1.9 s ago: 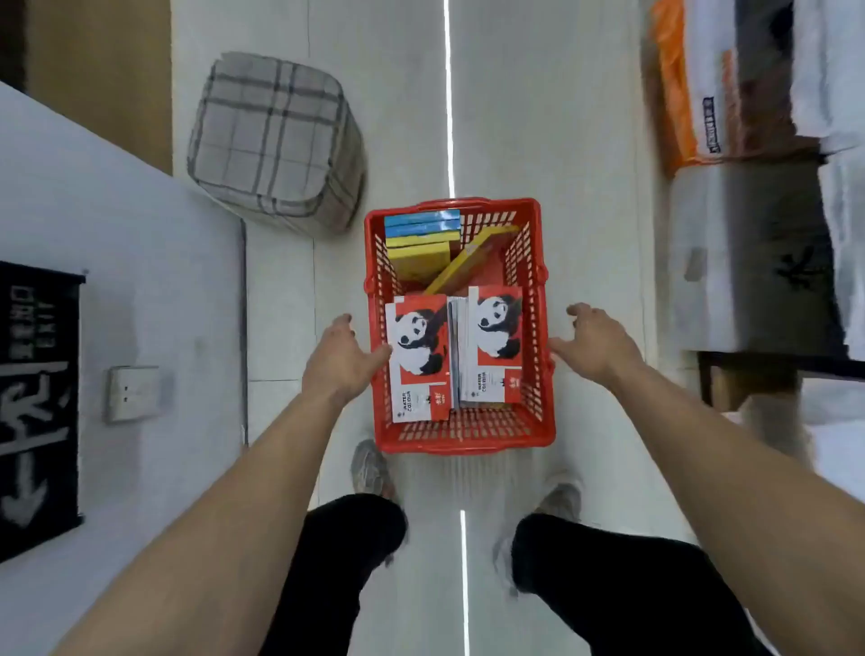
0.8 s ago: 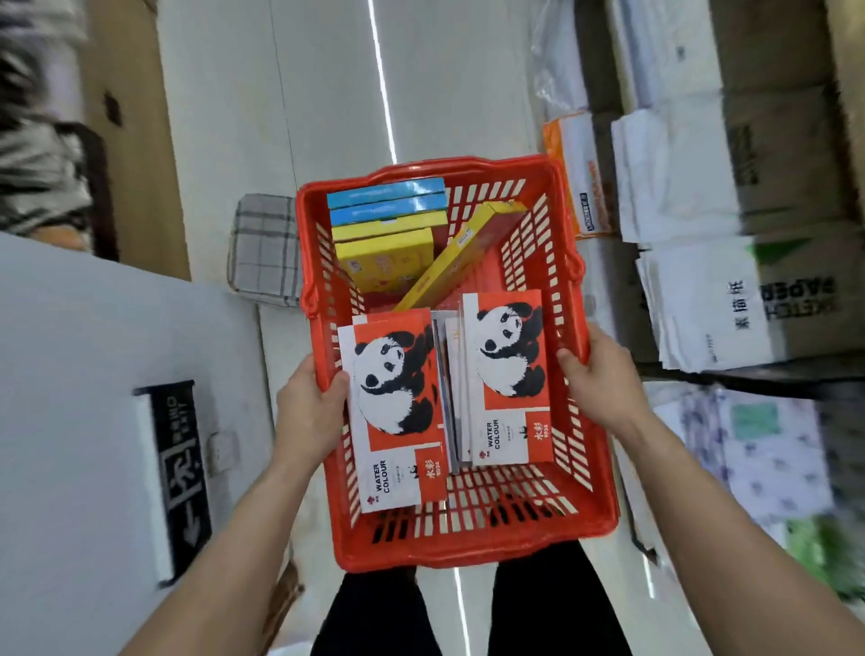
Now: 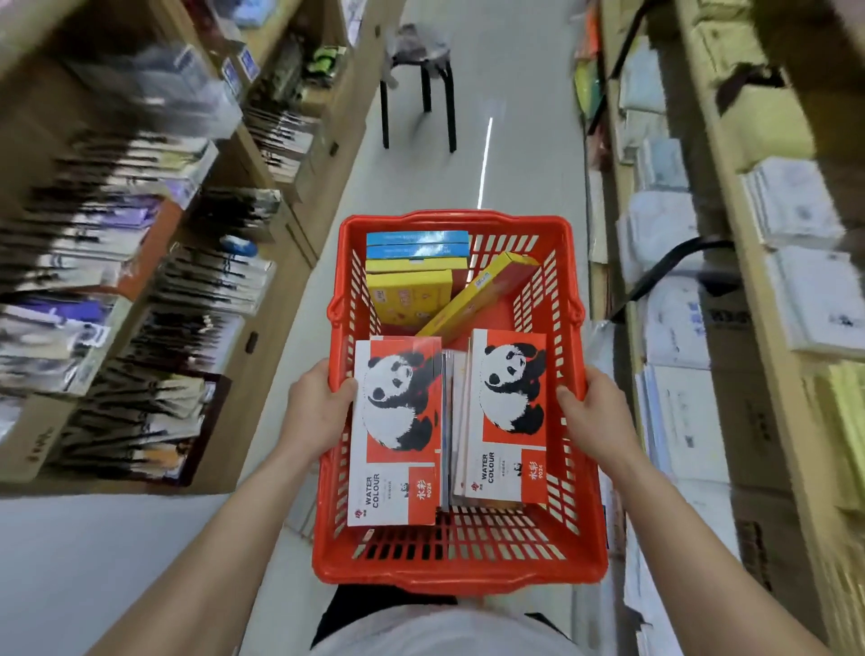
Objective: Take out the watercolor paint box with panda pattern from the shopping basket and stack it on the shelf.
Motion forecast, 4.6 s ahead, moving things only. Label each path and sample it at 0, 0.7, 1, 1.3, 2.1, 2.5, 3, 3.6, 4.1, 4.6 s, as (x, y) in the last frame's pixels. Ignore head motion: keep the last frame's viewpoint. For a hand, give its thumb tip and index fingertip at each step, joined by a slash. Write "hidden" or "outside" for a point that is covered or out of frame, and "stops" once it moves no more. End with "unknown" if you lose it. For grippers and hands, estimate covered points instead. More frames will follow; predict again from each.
red plastic shopping basket: (458, 402) (456, 98) (457, 15) outside outside outside outside stops
stack of panda watercolor boxes: (396, 430) (396, 430) (396, 430) (396, 430) (396, 430) (396, 430) (396, 430) (396, 430) (396, 430) outside
left hand: (354, 376)/(360, 373) (387, 98)/(393, 99) (394, 21)/(399, 20) outside outside outside outside outside outside outside
right hand: (562, 384)/(558, 375) (523, 93)/(519, 91) (512, 13)/(509, 17) outside outside outside outside outside outside outside

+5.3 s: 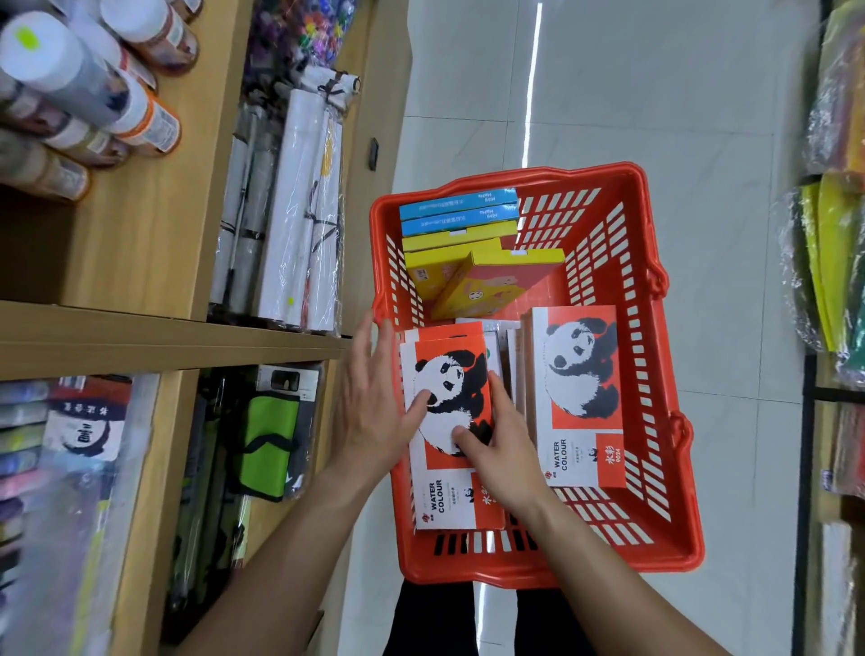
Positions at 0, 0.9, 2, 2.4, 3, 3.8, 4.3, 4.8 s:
stack of panda watercolor boxes: (451, 427) (459, 440) (739, 494) (743, 497) (741, 485) hidden hidden hidden
stack of panda watercolor boxes: (577, 396) (577, 396) (594, 402) (607, 410) (598, 400) hidden hidden hidden
left hand: (425, 389)/(386, 317) (416, 376)/(383, 318) (574, 421)/(554, 371) (594, 416)/(561, 373) (568, 398)/(528, 343) unknown
right hand: (457, 428)/(473, 360) (452, 435)/(482, 368) (779, 504)/(773, 468) (785, 508)/(780, 468) (800, 500)/(794, 446) unknown

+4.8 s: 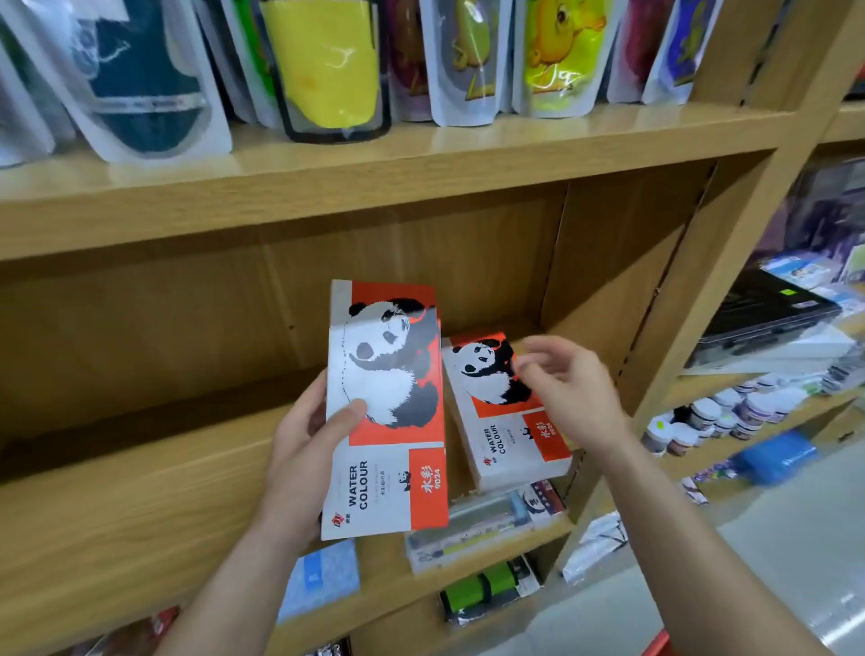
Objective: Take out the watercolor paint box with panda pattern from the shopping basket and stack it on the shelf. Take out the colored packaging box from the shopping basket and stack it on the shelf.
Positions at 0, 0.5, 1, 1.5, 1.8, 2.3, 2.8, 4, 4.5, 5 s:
stack of panda watercolor boxes: (506, 410) (532, 465) (521, 458) (521, 400) (538, 363) (541, 356) (512, 348) stops
stack of panda watercolor boxes: (387, 408) (491, 355) (497, 371) (511, 327) (541, 304) (552, 302) (528, 301) stops
left hand: (360, 407)/(359, 369) (482, 367)/(479, 342) (479, 453)/(454, 413) (535, 396)/(497, 354) (554, 378)/(517, 338) (547, 368)/(519, 325) (595, 549)/(600, 545) (725, 644)/(719, 619) (716, 637)/(716, 622) (725, 647)/(718, 614)
right hand: (515, 358)/(520, 340) (532, 346)/(520, 350) (582, 452)/(561, 430) (577, 395)/(576, 381) (585, 401)/(599, 369) (566, 406)/(602, 365) (715, 599)/(724, 589) outside outside outside

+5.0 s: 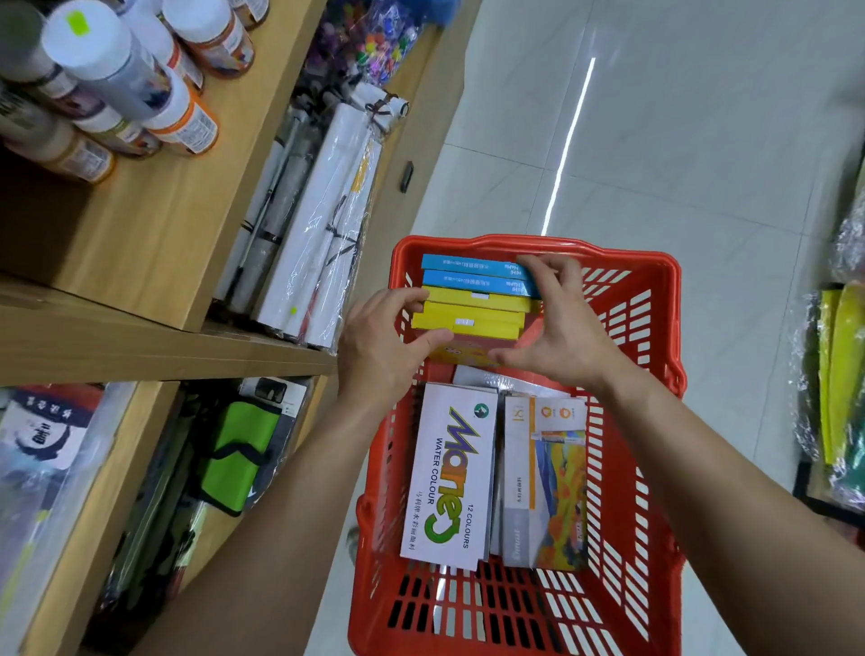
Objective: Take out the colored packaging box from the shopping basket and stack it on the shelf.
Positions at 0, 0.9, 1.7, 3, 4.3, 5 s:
stack of yellow and blue paint boxes: (476, 300) (481, 303) (556, 370) outside hidden hidden
left hand: (449, 328)/(426, 293) (441, 320)/(426, 292) (512, 413)/(482, 348) outside/(175, 634) unknown
right hand: (492, 352)/(518, 258) (491, 349)/(511, 261) (573, 388)/(623, 265) outside/(478, 477) unknown

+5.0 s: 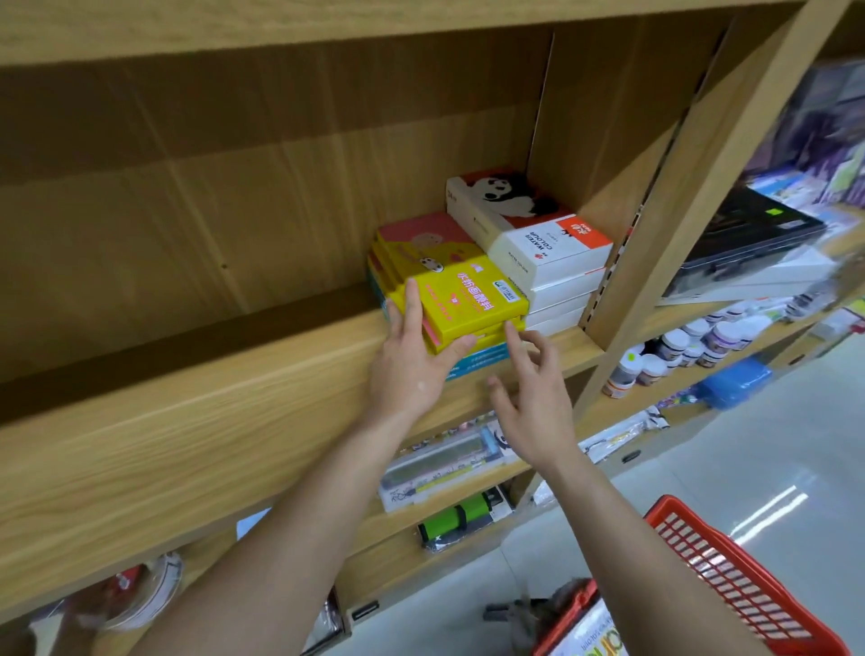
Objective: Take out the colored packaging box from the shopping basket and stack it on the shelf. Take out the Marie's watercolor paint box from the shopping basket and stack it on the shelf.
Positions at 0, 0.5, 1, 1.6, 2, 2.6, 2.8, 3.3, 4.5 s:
stack of Marie's watercolor boxes: (595, 636) (595, 636) (595, 636) (595, 636) (610, 639) (609, 639) (607, 642) (610, 640) (613, 636)
left hand: (476, 335)/(410, 278) (446, 391)/(419, 343) (572, 597)/(567, 572) (617, 593)/(607, 560) (606, 586)/(602, 569) (610, 588)/(600, 576) stops
right hand: (491, 376)/(509, 324) (508, 410)/(531, 364) (684, 631)/(698, 614) (646, 611)/(663, 605) (631, 599)/(626, 605) (632, 609)/(630, 606) (626, 609)/(632, 610) (628, 621)/(635, 602) (602, 630)/(670, 622)

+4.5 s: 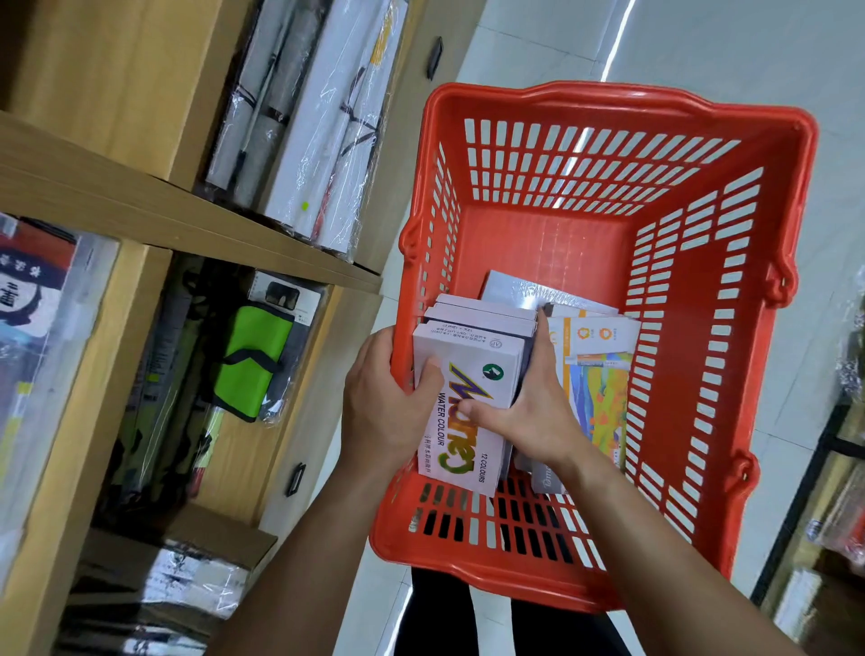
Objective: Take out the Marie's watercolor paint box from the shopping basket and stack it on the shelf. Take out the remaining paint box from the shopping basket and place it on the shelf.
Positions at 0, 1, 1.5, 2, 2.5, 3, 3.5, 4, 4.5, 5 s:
stack of Marie's watercolor boxes: (470, 399) (598, 510) outside hidden hidden hidden hidden hidden hidden hidden
left hand: (432, 351)/(415, 336) (580, 533)/(525, 389) unknown
right hand: (452, 406)/(539, 297) (632, 529)/(658, 269) unknown

